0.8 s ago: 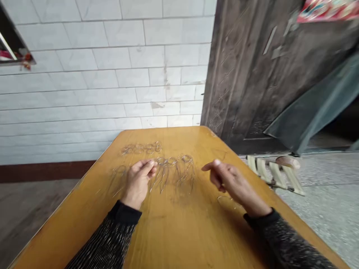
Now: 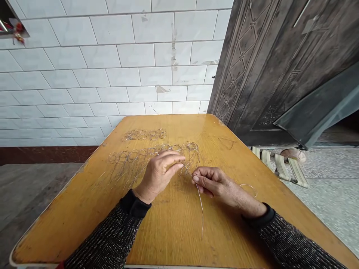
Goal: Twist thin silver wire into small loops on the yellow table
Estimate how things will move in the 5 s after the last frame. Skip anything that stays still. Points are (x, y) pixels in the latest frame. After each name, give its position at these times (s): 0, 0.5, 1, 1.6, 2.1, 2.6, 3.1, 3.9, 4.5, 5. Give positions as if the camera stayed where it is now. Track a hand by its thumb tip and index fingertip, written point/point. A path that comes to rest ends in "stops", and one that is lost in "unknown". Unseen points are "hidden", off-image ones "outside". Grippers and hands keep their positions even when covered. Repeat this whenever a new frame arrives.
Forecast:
thin silver wire: (197, 188) (197, 189) (194, 186) (193, 184) (191, 183) (193, 182) (196, 182) (192, 181) stops
left hand: (182, 164)/(187, 160) (186, 170)/(187, 171) (179, 158)/(175, 153) (190, 171)/(186, 168) (189, 174)/(189, 170) (184, 159)/(185, 165) (187, 165)/(188, 172) (182, 160)/(189, 169) (183, 158)/(186, 169) (191, 168)/(191, 168)
right hand: (191, 178)/(198, 188) (192, 178)/(197, 189) (192, 173)/(196, 185) (191, 172)/(194, 184) (191, 172)/(194, 181) (192, 170)/(196, 180) (194, 170)/(199, 179) (191, 170)/(197, 179) (190, 171)/(195, 180) (195, 166)/(199, 176)

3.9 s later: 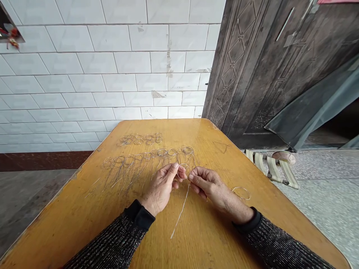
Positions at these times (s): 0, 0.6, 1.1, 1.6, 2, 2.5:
thin silver wire: (188, 185) (186, 187) (188, 185) (186, 183) (186, 182) (182, 174)
left hand: (178, 164)/(185, 174) (179, 163)/(182, 174) (186, 173)/(187, 173) (186, 170)/(185, 171) (181, 167)/(186, 171) (185, 175)/(185, 180)
right hand: (187, 174)/(193, 184) (186, 176)/(191, 185) (191, 171)/(195, 181) (189, 173)/(195, 183) (190, 169)/(197, 179) (193, 166)/(196, 176)

